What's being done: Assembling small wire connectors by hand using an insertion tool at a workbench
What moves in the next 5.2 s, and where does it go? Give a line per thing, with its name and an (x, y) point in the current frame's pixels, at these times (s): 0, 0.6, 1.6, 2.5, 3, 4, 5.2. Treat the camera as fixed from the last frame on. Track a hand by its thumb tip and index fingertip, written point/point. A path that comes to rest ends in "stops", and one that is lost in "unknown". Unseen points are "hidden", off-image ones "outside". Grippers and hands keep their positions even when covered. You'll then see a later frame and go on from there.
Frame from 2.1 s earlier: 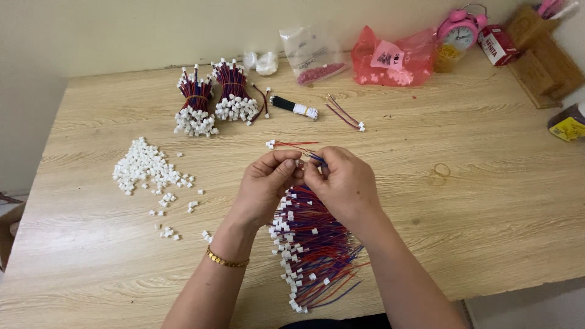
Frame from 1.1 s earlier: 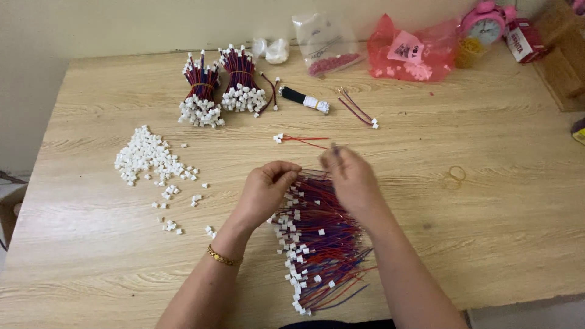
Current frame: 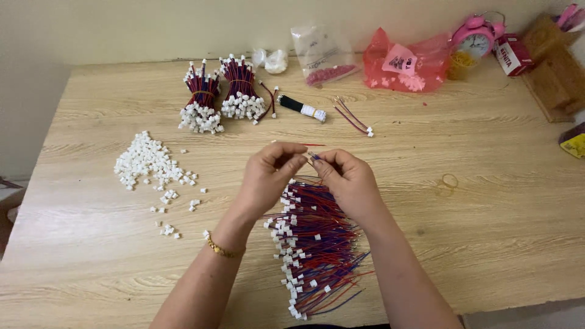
small bunch of blue wires: (317, 159) (338, 170) (334, 173) (327, 171) (336, 159) (315, 165) (340, 179)
red wire with white connector: (305, 155) (313, 169) (314, 173) (312, 173) (311, 176) hidden hidden
red wire with white connector: (300, 146) (300, 146) (300, 146) (300, 146) (300, 146) (309, 163) (317, 175)
left hand: (305, 159)/(307, 150) (303, 167)/(309, 161) (302, 172)/(304, 163) (304, 174)/(303, 166) (301, 181)/(301, 174) (302, 165)/(305, 157) (302, 166)/(313, 166)
right hand: (316, 161)/(313, 161) (322, 169)/(322, 170) (321, 178)/(323, 180) (317, 173)/(320, 175) (328, 158)/(326, 172) (315, 167)/(313, 166) (321, 179)/(323, 178)

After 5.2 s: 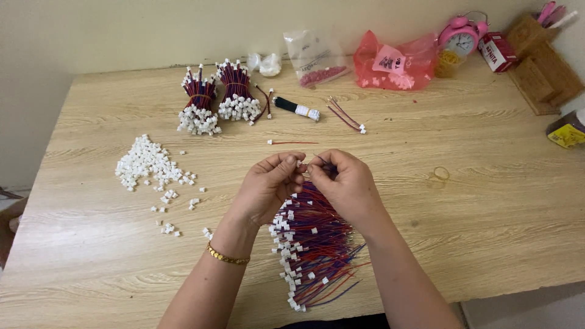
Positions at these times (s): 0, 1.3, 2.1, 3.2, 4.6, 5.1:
small bunch of blue wires: (328, 167) (317, 168) (311, 152) (328, 169) hidden hidden
red wire with white connector: (292, 142) (292, 142) (294, 143) (306, 166) (314, 167) (310, 170)
left hand: (292, 157)/(303, 157) (297, 163)/(302, 163) (275, 145)/(275, 138) (295, 167)/(299, 158) (307, 168)/(307, 160) (305, 171)/(307, 163)
right hand: (310, 168)/(312, 167) (304, 167)/(307, 169) (312, 153)/(313, 154) (312, 167)/(315, 169) (318, 174)/(319, 174) (314, 175)/(313, 175)

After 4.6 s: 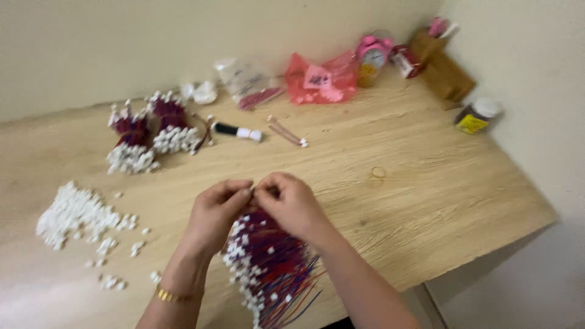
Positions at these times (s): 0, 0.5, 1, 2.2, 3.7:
pile of red and blue wires with white connectors: (270, 265) (270, 265) (270, 265) (250, 224) (251, 222)
left hand: (248, 192)/(248, 184) (246, 195)/(248, 187) (244, 195)/(244, 187) (173, 229)/(167, 207) (241, 277)/(219, 240)
right hand: (257, 197)/(259, 196) (254, 198)/(253, 198) (254, 196)/(256, 194) (251, 249)/(253, 194) (247, 203)/(249, 186)

